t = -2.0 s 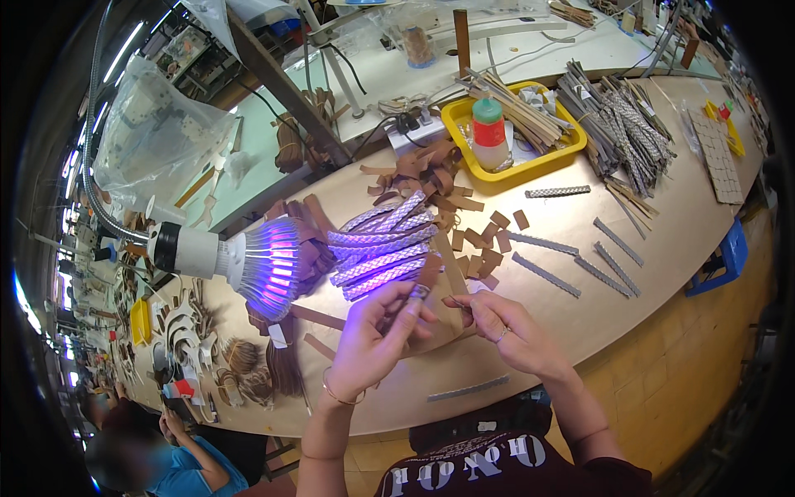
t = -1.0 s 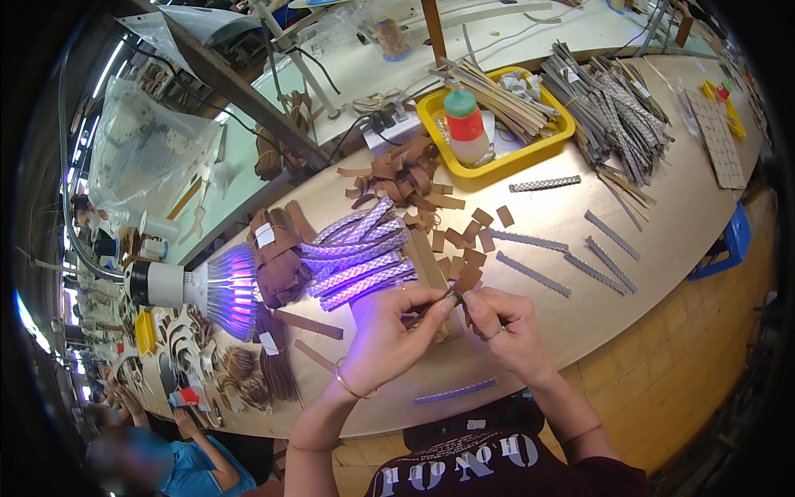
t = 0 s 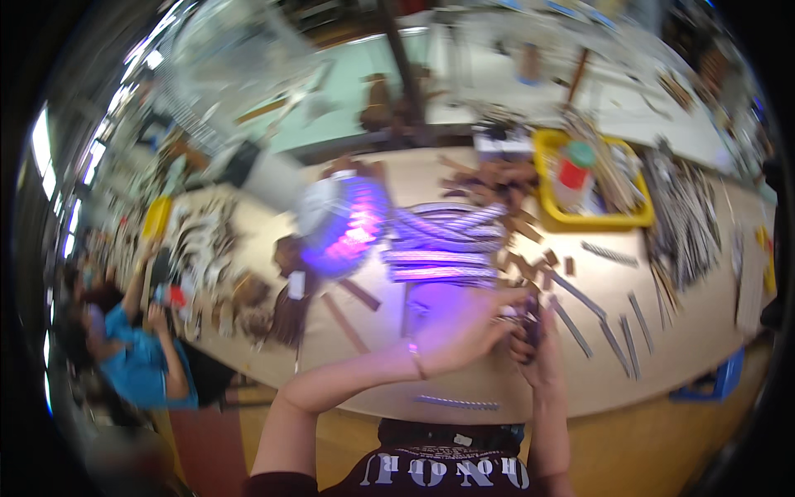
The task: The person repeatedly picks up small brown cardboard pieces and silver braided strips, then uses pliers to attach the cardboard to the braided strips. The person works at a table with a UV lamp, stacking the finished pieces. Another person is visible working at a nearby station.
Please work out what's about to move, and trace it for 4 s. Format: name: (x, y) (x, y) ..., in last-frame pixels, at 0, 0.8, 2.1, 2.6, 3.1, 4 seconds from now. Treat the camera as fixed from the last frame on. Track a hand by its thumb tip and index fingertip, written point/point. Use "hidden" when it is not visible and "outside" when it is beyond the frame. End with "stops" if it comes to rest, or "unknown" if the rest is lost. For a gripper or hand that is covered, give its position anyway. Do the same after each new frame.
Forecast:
small dark thread snips: (532, 321) (535, 245) (447, 386) (477, 349) (458, 349) (584, 337)
silver braided strip: (507, 314) (447, 270) stops
flat brown backing strip: (345, 323) (345, 323) (426, 367) (416, 360) (413, 346) (443, 315)
left hand: (515, 325)/(527, 293) (410, 260)/(404, 244) (392, 374)/(390, 357) (361, 324)/(361, 322) (376, 335)/(368, 330) (366, 309)/(365, 296)
right hand: (538, 306)/(518, 314) (510, 237)/(525, 226) (416, 388)/(422, 372) (455, 365)/(458, 338) (433, 364)/(431, 339) (558, 329)/(572, 325)

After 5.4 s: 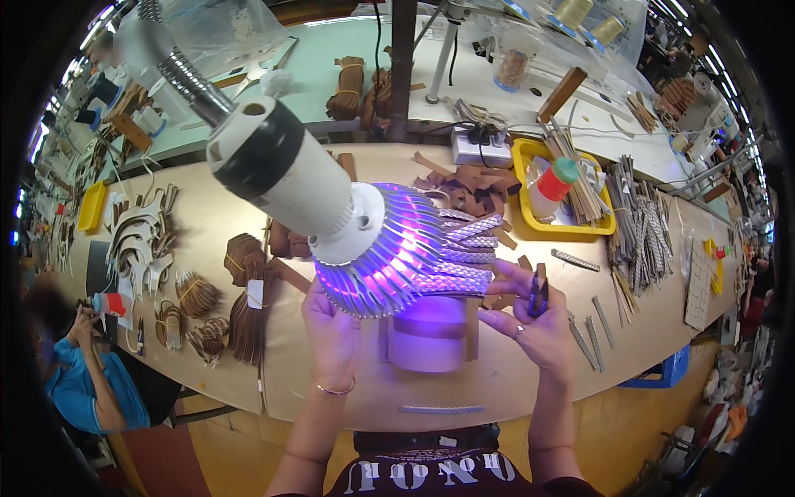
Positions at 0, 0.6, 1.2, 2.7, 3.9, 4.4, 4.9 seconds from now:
small dark thread snips: (537, 293) (510, 311) (492, 338) (443, 334) (441, 314) (433, 314) (439, 320)
silver braided strip: (487, 276) (368, 337) (503, 317) (442, 326) (441, 318) (441, 318) (449, 318)
flat brown backing strip: (430, 327) (430, 327) (430, 327) (403, 339) (406, 324) (406, 323) hidden
left hand: (355, 286)/(343, 257) (354, 355)/(335, 351) (400, 329)/(394, 315) (387, 337)/(379, 308) (393, 317)/(384, 318) (396, 318)/(382, 325) (428, 361)/(422, 337)
right hand: (481, 320)/(498, 263) (460, 309)/(483, 269) (472, 334)/(464, 323) (446, 340)/(438, 324) (435, 324)/(440, 304) (436, 323)/(440, 300) (433, 332)/(439, 306)

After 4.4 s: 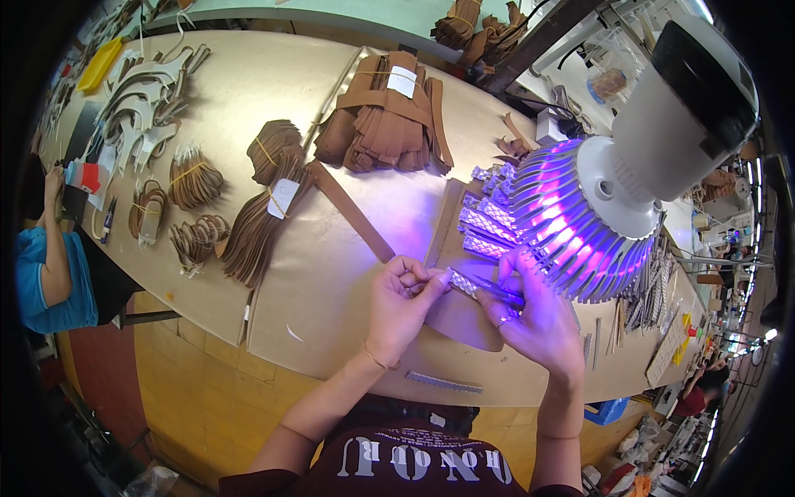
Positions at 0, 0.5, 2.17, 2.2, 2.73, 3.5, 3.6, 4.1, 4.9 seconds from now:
small dark thread snips: (493, 287) (499, 295) (502, 321) (501, 320) (509, 317) (544, 345) (540, 351) (548, 359) (535, 347)
silver braided strip: (470, 287) (485, 292) (455, 307) (453, 307) (451, 282) (507, 330) (512, 334) (517, 347) (507, 342)
flat brown backing strip: (455, 286) hidden (475, 317) (474, 317) (471, 295) (551, 324) (556, 330) (561, 345) (551, 340)
left hand: (443, 277)/(425, 280) (469, 334)/(473, 307) (468, 358)/(450, 306) (467, 358)/(449, 305) (460, 331)/(461, 294) (522, 348)/(521, 328) (527, 352)/(525, 336) (534, 360)/(533, 349) (530, 355)/(523, 344)
right hand: (492, 297)/(507, 275) (491, 307)/(501, 280) (492, 319)/(483, 327) (490, 318)/(482, 329) (485, 319)/(498, 311) (553, 356)/(532, 341) (550, 362)/(530, 347) (555, 363)/(535, 364) (542, 351)/(520, 364)

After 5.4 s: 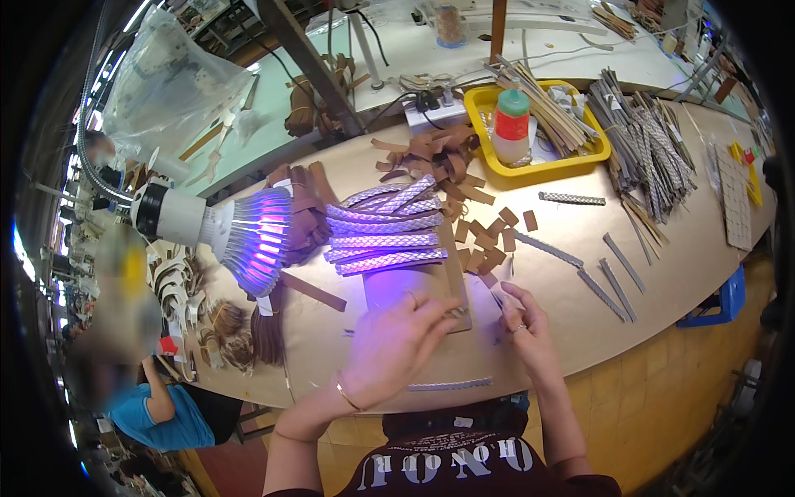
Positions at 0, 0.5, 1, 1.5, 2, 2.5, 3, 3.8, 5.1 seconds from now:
small dark thread snips: (503, 306) (586, 295) (613, 279) (528, 341) (379, 385) (351, 375) (352, 377) (465, 340) (628, 268)
silver braided strip: (410, 323) (397, 276) (391, 281) stops
flat brown backing strip: (313, 292) (313, 292) (313, 292) (313, 290) (329, 319) (257, 372) (319, 371) (406, 365) (408, 310)
left hand: (447, 324)/(451, 304) (395, 291)/(398, 275) (319, 322)/(306, 311) (345, 308)/(342, 303) (352, 340)/(356, 341) (232, 372)/(229, 364) (339, 359)/(322, 348) (392, 375)/(395, 335) (344, 318)/(346, 308)
right hand: (499, 303)/(500, 293) (575, 291)/(585, 291) (605, 284)/(613, 279) (503, 344)/(502, 333) (397, 384)/(389, 373) (342, 394)/(343, 367) (329, 388)/(334, 378) (427, 354)/(427, 350) (613, 267)/(622, 262)

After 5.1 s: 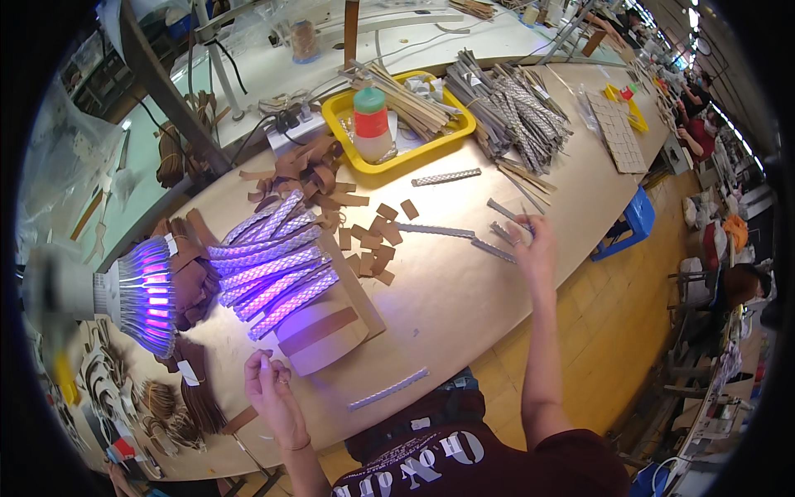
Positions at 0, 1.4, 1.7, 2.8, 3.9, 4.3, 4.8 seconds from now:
small dark thread snips: (523, 224) (300, 272) (283, 272) (363, 310) (320, 330) (320, 329) (324, 313)
silver braided strip: (509, 214) (278, 308) (269, 323) (323, 330) (301, 344) (298, 346) (306, 339)
flat brown backing strip: (318, 332) (318, 332) (318, 332) (323, 329) (309, 354) (307, 354) (318, 342)
left hand: (262, 361)/(260, 350) (215, 300)/(192, 275) (201, 287)/(182, 262) (309, 346)/(296, 337) (296, 359)/(277, 337) (291, 360)/(272, 339) (292, 347)/(287, 347)
right hand: (506, 227)/(514, 220) (278, 310)/(268, 293) (256, 303)/(251, 280) (339, 333)/(346, 324) (324, 344)/(301, 332) (318, 343)/(305, 332) (321, 335)/(311, 311)

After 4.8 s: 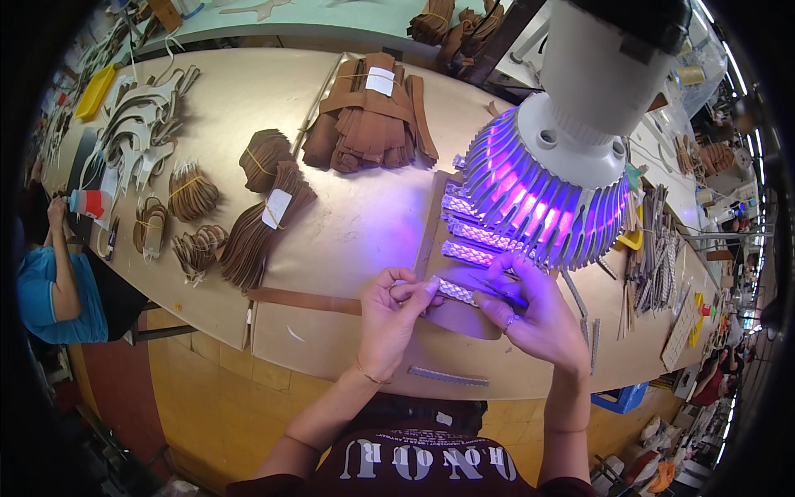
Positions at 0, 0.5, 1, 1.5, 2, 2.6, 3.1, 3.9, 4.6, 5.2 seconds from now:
small dark thread snips: (503, 290) (506, 289) (560, 317) (541, 312) (520, 315) (494, 307) (536, 327) (541, 340) (548, 338) (559, 317)
silver braided strip: (462, 293) (466, 292) (488, 302) (476, 301) (464, 301) (445, 294) (484, 339) (511, 337) (517, 337) (518, 327)
flat brown backing strip: (455, 299) (458, 298) (491, 308) (483, 307) (472, 307) (454, 302) (490, 310) (557, 322) (565, 322) hidden
left hand: (429, 284)/(418, 278) (436, 287)/(429, 274) (431, 322)/(447, 289) (424, 327)/(439, 294) (416, 329)/(430, 294) (412, 329)/(423, 290) (475, 345)/(490, 315) (523, 340)/(515, 340) (535, 341)/(522, 340) (515, 337)/(515, 318)
right hand: (483, 303)/(489, 276) (484, 301)/(490, 267) (526, 318)/(544, 300) (519, 313)/(534, 306) (503, 311)/(514, 305) (472, 301)/(475, 302) (504, 339)/(518, 322) (554, 345)/(524, 332) (561, 342)/(534, 364) (554, 319)/(541, 305)

